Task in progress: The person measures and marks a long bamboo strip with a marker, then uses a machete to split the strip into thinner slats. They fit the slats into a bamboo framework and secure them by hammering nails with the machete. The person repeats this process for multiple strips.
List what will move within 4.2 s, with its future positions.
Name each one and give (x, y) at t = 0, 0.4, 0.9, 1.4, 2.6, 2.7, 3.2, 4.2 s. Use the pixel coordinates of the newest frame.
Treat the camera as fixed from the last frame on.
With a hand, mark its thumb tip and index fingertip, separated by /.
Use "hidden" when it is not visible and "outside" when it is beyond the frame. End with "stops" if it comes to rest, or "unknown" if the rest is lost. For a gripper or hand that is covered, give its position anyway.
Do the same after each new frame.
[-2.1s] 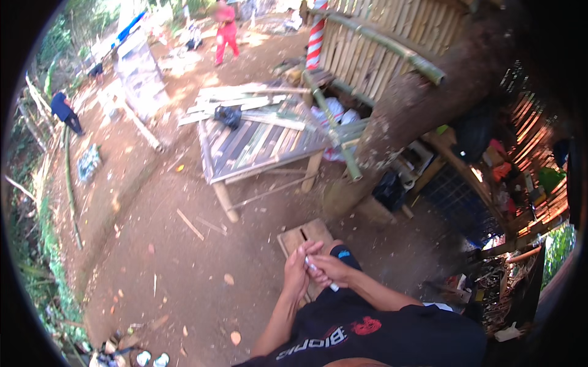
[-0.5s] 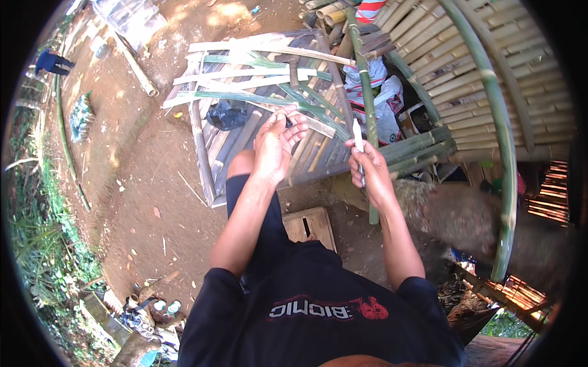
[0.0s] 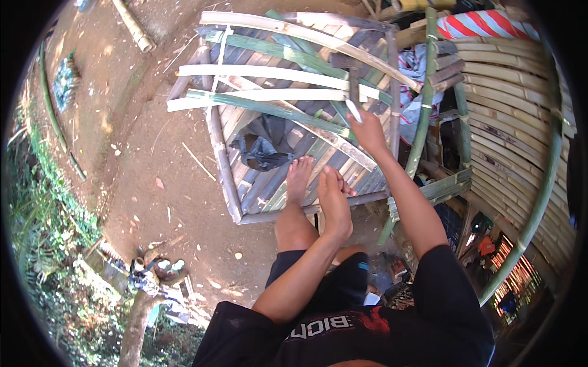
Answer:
white marker: (354, 111) hidden hidden hidden (386, 261) (434, 317) hidden hidden
long green bamboo strip: (274, 109) (274, 109) (281, 108) (286, 119) (358, 225) (416, 269) hidden hidden
pale bamboo strip: (257, 95) (257, 95) (252, 103) (289, 126) (315, 130) (315, 130) (315, 130) hidden
left hand: (326, 165)/(340, 179) (300, 163)/(311, 174) (306, 180)/(316, 188) (305, 187)/(311, 195) (303, 189)/(328, 190) (436, 219)/(448, 221) unknown
right hand: (347, 116)/(352, 118) (305, 105)/(309, 93) (315, 126)/(323, 116) (314, 139)/(321, 128) (388, 279)/(385, 267) (430, 336)/(427, 320) unknown

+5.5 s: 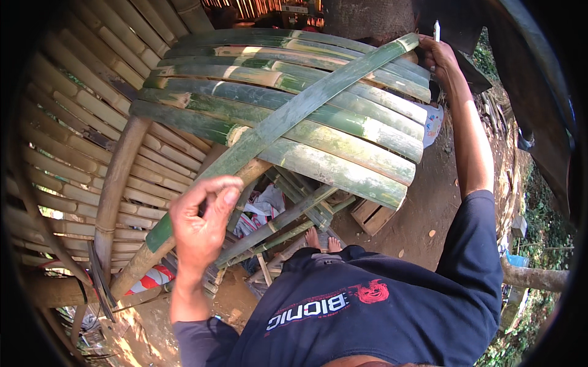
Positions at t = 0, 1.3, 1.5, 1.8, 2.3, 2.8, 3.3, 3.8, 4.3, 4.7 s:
white marker: (436, 32) hidden hidden hidden hidden hidden hidden hidden (452, 57) (440, 56)
long green bamboo strip: (280, 121) (204, 168) (251, 135) (297, 119) (304, 123) (299, 141) (294, 143) (306, 144) (311, 142) (307, 139)
left hand: (237, 189)/(235, 179) (255, 119)/(251, 100) (261, 125)/(263, 98) (259, 143)/(269, 111) (256, 166)/(280, 113) (241, 163)/(269, 117) (232, 170)/(268, 126) (232, 173)/(269, 130) stops

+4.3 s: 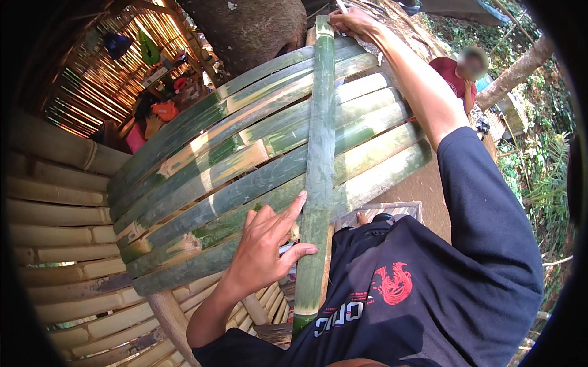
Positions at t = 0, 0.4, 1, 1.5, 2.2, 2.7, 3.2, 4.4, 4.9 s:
white marker: (341, 6) (331, 14) (330, 14) hidden hidden hidden hidden (337, 3) (334, 5)
long green bamboo strip: (320, 170) (315, 171) (315, 169) (316, 179) (326, 186) (327, 187) (329, 187) (324, 174) (322, 174)
left hand: (316, 253)/(303, 193) (314, 253)/(303, 195) (312, 253)/(306, 178) (305, 247)/(313, 148) (299, 246)/(316, 151) (301, 245)/(319, 150) (301, 243)/(320, 150) (306, 251)/(320, 153) (304, 250)/(319, 152)
right hand: (327, 21)/(326, 20) (324, 24)/(326, 29) (325, 23)/(326, 26) (332, 27)/(333, 29) (334, 31)/(333, 30) (333, 31)/(330, 30) (331, 31)/(327, 28) (328, 20)/(325, 17) (325, 21)/(322, 18)

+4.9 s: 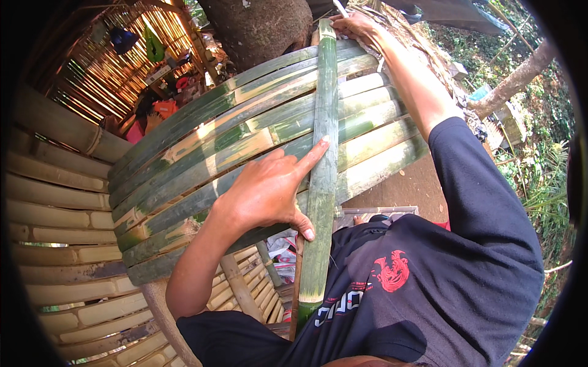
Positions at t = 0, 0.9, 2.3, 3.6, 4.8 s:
long green bamboo strip: (323, 167) (322, 170) (324, 167) (341, 160) (316, 154)
left hand: (305, 238)/(322, 141) (310, 235)/(322, 134) (312, 228)/(321, 135) (318, 226)/(321, 126) (310, 205)/(320, 103)

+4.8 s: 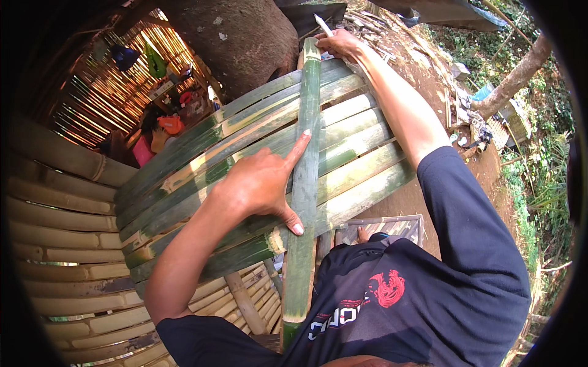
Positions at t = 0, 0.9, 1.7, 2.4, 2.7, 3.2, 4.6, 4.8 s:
long green bamboo strip: (305, 179) (301, 176) (308, 172) (321, 171) (322, 174) (322, 174) (320, 189) (315, 186)
left hand: (294, 234)/(302, 133) (302, 194)/(305, 121) (297, 189)/(307, 101) (300, 185)/(309, 99) stops
right hand: (316, 44)/(314, 41) (313, 43)/(311, 41) (316, 44)/(313, 41) (321, 42)/(319, 38) (319, 42)/(319, 37) (320, 41)/(319, 38) (322, 30)/(315, 29) (325, 25)/(317, 24)

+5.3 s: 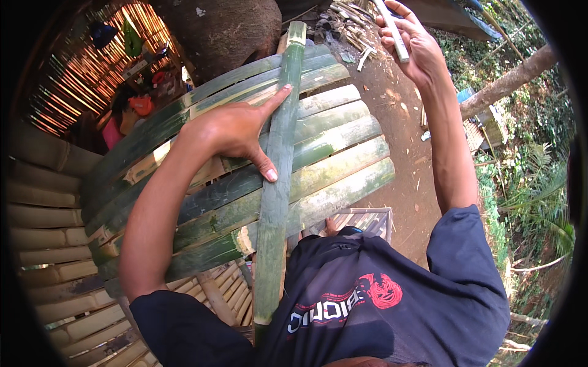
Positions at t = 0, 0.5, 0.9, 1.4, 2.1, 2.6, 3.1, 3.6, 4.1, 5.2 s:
white marker: (391, 29) (387, 52) (366, 25) (334, 30) (333, 32) (333, 46) (336, 55) (335, 38) (332, 40) (335, 67)
right hand: (400, 12)/(390, 5) (391, 43)/(376, 31) (352, 28)/(345, 34) (316, 38)/(321, 39) (315, 37)/(317, 42) (315, 49)/(317, 54) (317, 59)/(321, 61) (319, 40)/(322, 42) (314, 44)/(319, 45) (315, 71)/(321, 70)

